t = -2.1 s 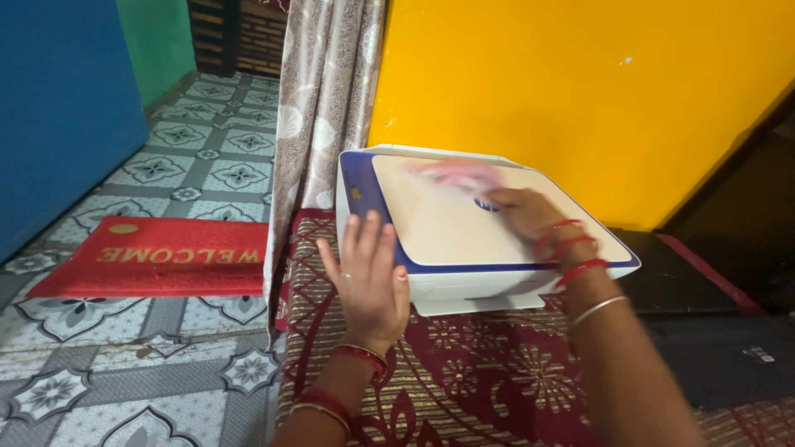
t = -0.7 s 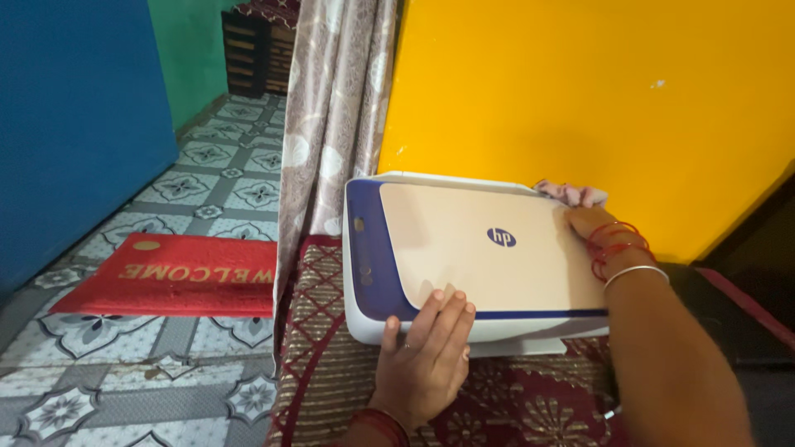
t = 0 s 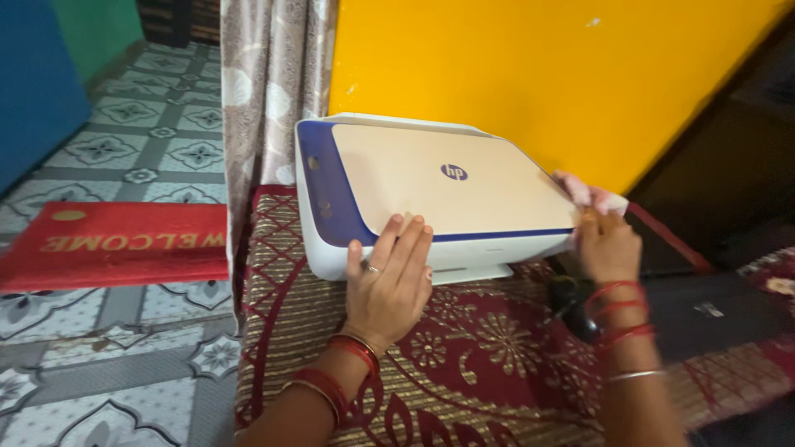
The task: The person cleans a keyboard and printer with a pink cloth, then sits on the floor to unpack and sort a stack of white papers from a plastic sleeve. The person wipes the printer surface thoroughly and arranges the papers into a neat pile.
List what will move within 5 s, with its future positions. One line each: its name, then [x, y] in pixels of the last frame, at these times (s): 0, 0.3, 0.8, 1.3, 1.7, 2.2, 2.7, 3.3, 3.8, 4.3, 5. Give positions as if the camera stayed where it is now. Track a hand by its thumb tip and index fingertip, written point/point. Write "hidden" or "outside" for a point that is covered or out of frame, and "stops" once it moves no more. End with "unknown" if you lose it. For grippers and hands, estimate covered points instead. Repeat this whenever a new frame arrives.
pink cloth: [591, 199] [505, 202] [500, 205] [486, 202] [502, 203] [473, 209] [580, 217] [465, 273] [529, 291] [516, 291] [473, 368]
left hand: [426, 265]/[427, 228] [432, 269]/[430, 229] [430, 273]/[427, 231] [432, 270]/[429, 228] [432, 271]/[427, 229] [435, 273]/[430, 230] [431, 274]/[427, 231] [436, 275]/[433, 233] [441, 270]/[444, 236] [443, 274]/[446, 240] [473, 311]/[475, 277]
right hand: [587, 215]/[591, 222] [503, 234]/[506, 210] [535, 237]/[532, 239] [498, 245]/[496, 228] [529, 239]/[523, 222] [474, 257]/[473, 230] [561, 250]/[581, 221] [423, 300]/[431, 310] [469, 276]/[486, 260] [472, 276]/[479, 279] [490, 324]/[476, 325]

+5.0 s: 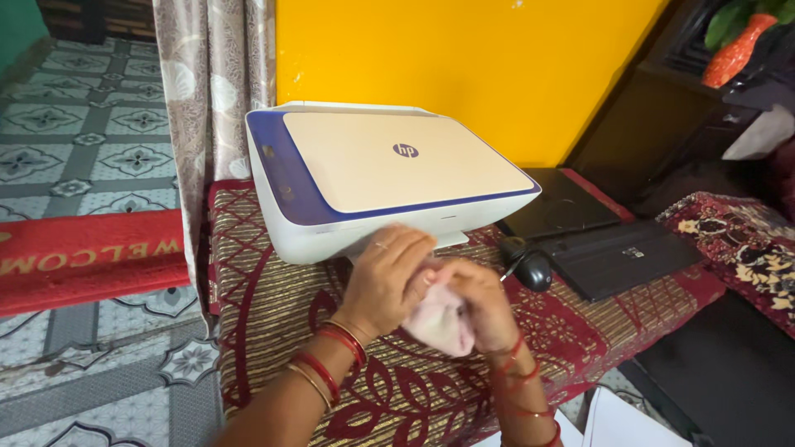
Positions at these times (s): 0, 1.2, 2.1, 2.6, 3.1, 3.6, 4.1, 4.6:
pink cloth: [440, 318] [383, 168] [481, 160] [430, 142] [394, 127] [275, 144] [452, 125] [349, 196]
left hand: [435, 267]/[433, 238] [396, 240]/[376, 198] [309, 180]/[278, 140] [338, 242]/[277, 203] [342, 233]/[310, 202] [344, 235]/[319, 205] stops
right hand: [451, 279]/[439, 283] [383, 202]/[377, 184] [427, 162]/[425, 152] [428, 158]/[424, 139] [405, 140]/[386, 129] [310, 157]/[281, 141] [458, 138]/[444, 131] [363, 243]/[349, 204]

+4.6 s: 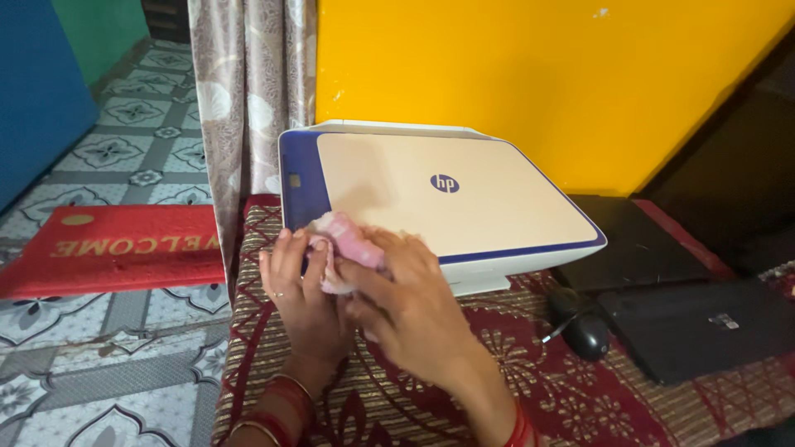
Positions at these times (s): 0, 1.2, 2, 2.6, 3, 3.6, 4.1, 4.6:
pink cloth: [348, 246] [442, 306] [517, 252] [476, 204] [492, 189] [430, 190] [323, 177] [288, 179]
left hand: [345, 278]/[321, 243] [357, 282]/[335, 243] [356, 280]/[341, 242] [351, 281]/[336, 242] [351, 276]/[339, 238] [352, 275]/[314, 231] [348, 276]/[295, 231] [311, 283]/[262, 229]
right hand: [360, 302]/[343, 257] [452, 319]/[474, 292] [477, 276]/[473, 251] [432, 206]/[453, 187] [466, 202]/[472, 203] [422, 232]/[423, 213] [352, 175]/[351, 184] [296, 195]/[307, 184]

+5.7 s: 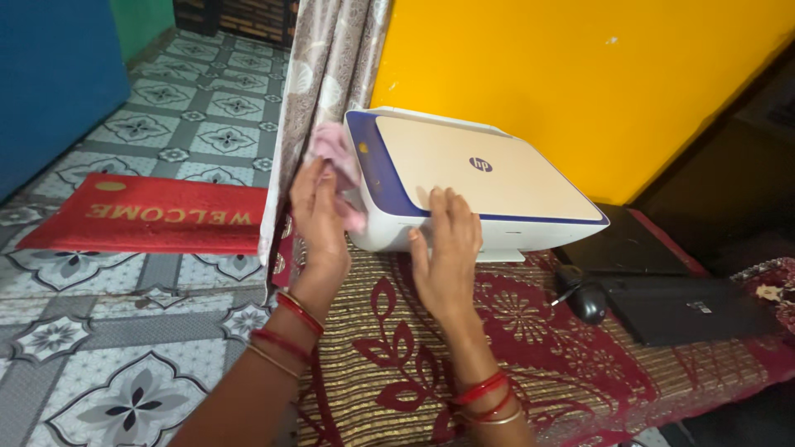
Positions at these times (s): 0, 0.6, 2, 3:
pink cloth: [335, 159] [353, 121] [319, 192] [334, 198]
left hand: [327, 174]/[320, 156] [336, 123]/[338, 105] [323, 179]/[336, 203] [349, 197]/[366, 192]

